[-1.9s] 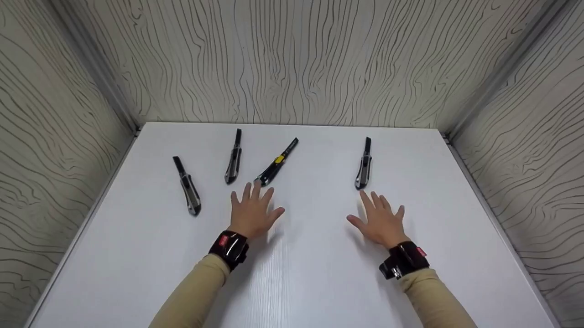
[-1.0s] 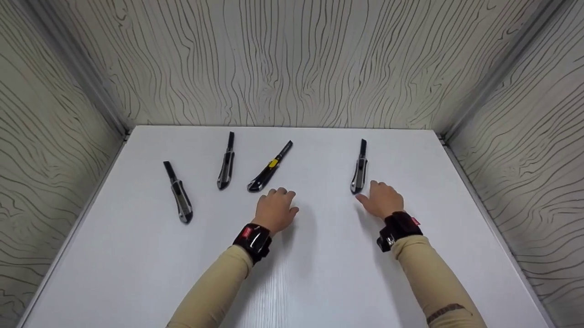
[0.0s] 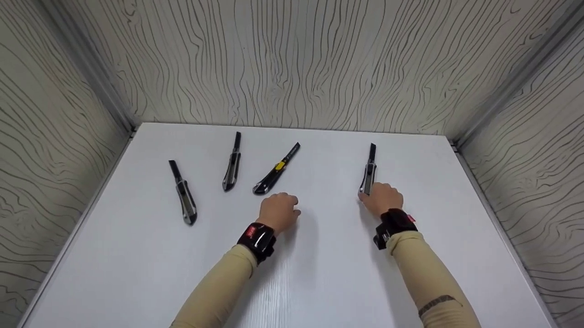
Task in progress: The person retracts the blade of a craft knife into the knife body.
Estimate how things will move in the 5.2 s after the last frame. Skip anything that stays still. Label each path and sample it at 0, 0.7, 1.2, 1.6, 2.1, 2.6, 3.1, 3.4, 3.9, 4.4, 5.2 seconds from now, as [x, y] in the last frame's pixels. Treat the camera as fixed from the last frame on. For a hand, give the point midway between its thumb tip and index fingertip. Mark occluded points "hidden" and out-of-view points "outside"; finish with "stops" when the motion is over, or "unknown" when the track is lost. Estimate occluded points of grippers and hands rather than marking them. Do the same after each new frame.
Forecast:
silver and black craft knife: [369, 179] [369, 175] [365, 181] [345, 187] [314, 202] [312, 208] [313, 213] stops
left hand: [304, 217] [301, 217] [302, 218] [312, 218] [322, 225] [320, 231] [319, 237] [320, 240] stops
right hand: [373, 207] [370, 200] [370, 208] [355, 216] [330, 231] [320, 239] [326, 212] [320, 207] stops

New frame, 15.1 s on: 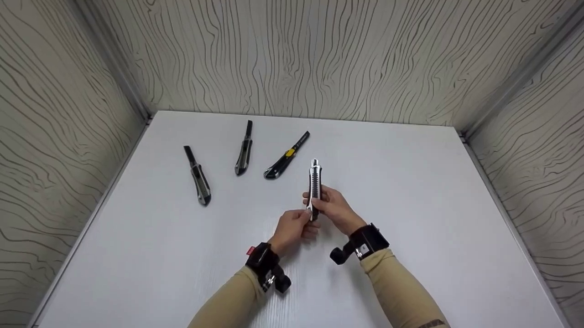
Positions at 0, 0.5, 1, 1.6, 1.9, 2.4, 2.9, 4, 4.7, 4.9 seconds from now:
silver and black craft knife: [315, 190] [317, 193] [324, 196] [349, 195] [369, 193] [386, 191] [393, 193] stops
left hand: [321, 223] [324, 226] [332, 229] [334, 231] [333, 231] [333, 229] [332, 229] [324, 222] [283, 204] [279, 198]
right hand: [317, 202] [321, 204] [330, 208] [356, 207] [377, 204] [395, 201] [400, 203] [403, 197] [338, 199] [325, 201]

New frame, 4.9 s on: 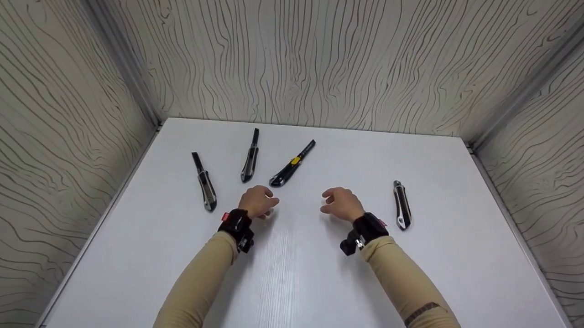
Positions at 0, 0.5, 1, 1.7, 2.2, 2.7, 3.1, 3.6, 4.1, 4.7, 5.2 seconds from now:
black and yellow craft knife: [291, 167] [291, 167] [292, 165] [291, 165] [301, 155] [317, 169] [327, 185] [330, 190] [332, 193] [331, 197] [330, 199]
left hand: [283, 206] [280, 193] [286, 191] [289, 191] [298, 183] [313, 198] [322, 213] [325, 217] [326, 219] [335, 231] [335, 234]
right hand: [329, 210] [319, 211] [321, 211] [322, 207] [323, 207] [331, 200] [338, 191] [339, 193] [339, 193] [335, 190] [333, 192]

